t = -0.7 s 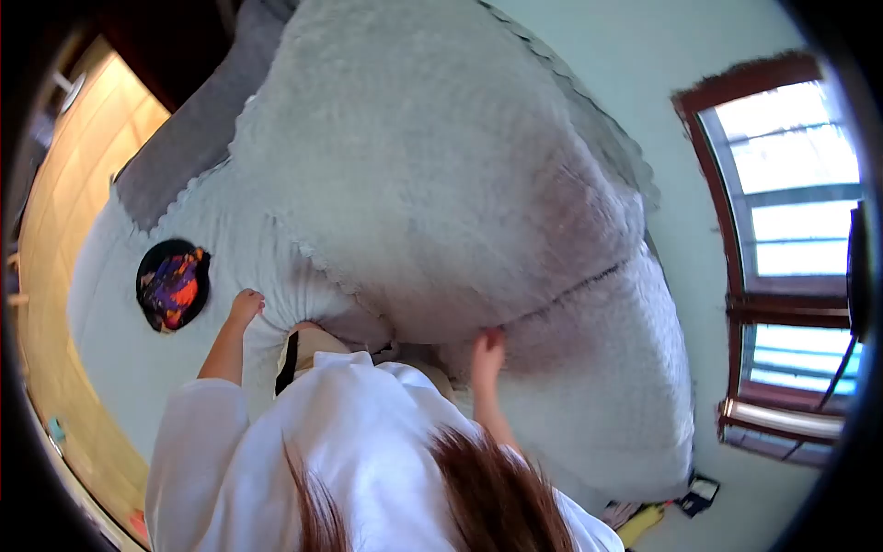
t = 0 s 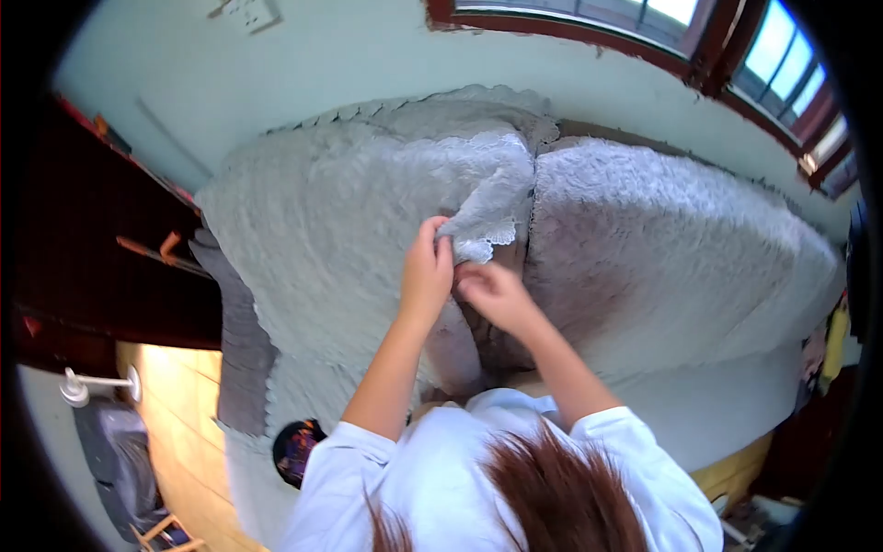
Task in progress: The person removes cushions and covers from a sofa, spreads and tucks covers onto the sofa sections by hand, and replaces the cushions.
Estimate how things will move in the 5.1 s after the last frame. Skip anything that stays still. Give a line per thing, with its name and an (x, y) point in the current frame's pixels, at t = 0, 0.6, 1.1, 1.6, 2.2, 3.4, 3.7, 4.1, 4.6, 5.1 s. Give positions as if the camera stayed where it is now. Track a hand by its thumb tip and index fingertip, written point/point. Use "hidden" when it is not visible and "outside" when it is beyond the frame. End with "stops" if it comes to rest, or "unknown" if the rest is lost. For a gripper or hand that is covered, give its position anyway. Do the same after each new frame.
grey plush sofa cover with scalloped edge: (366, 235) (365, 212) (398, 226) (406, 239) (396, 269) (396, 269) (396, 269) (396, 269) (396, 269) (414, 276)
left hand: (450, 240)/(449, 224) (457, 268)/(460, 214) (561, 294)/(541, 233) (451, 342)/(441, 330) (396, 446)/(402, 450) (398, 440)/(408, 442) (400, 440)/(408, 442) (401, 443)/(409, 445) (400, 449)/(407, 452) (404, 452)/(405, 459)
right hand: (466, 283)/(465, 262) (534, 103)/(529, 102) (569, 107)/(575, 101) (566, 121)/(569, 110) (574, 115)/(571, 108) outside outside/(324, 547) (489, 539)/(444, 528) (536, 340)/(540, 318) (504, 379)/(508, 371)

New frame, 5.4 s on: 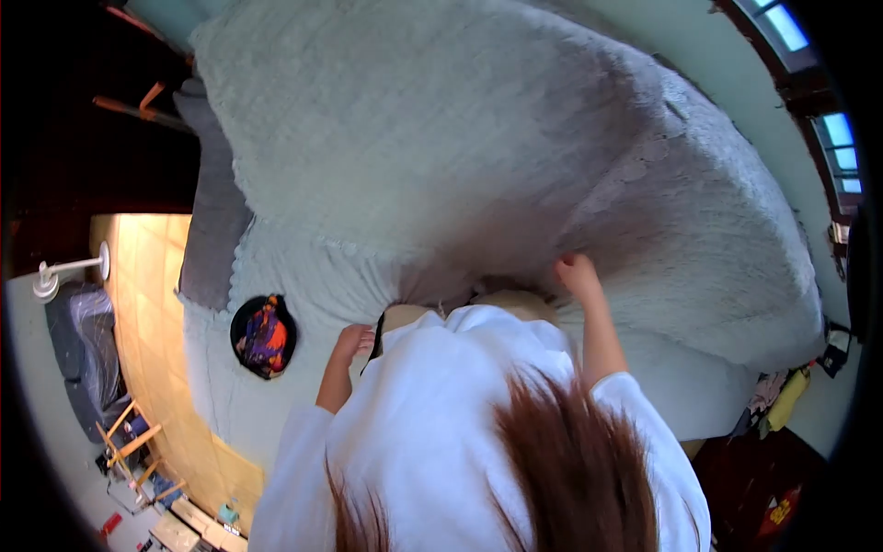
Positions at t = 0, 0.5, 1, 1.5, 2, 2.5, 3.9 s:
left hand: (363, 325)/(373, 329) (423, 68)/(397, 91) (441, 50)/(407, 83) (424, 41)/(396, 72) (327, 348)/(327, 358) (385, 476)/(390, 476) (391, 544)/(398, 539)
right hand: (555, 260)/(559, 263) (504, 92)/(519, 119) (520, 77)/(534, 104) (507, 100)/(521, 109) (526, 502)/(527, 498) (539, 496)/(535, 493) (506, 451)/(508, 445)

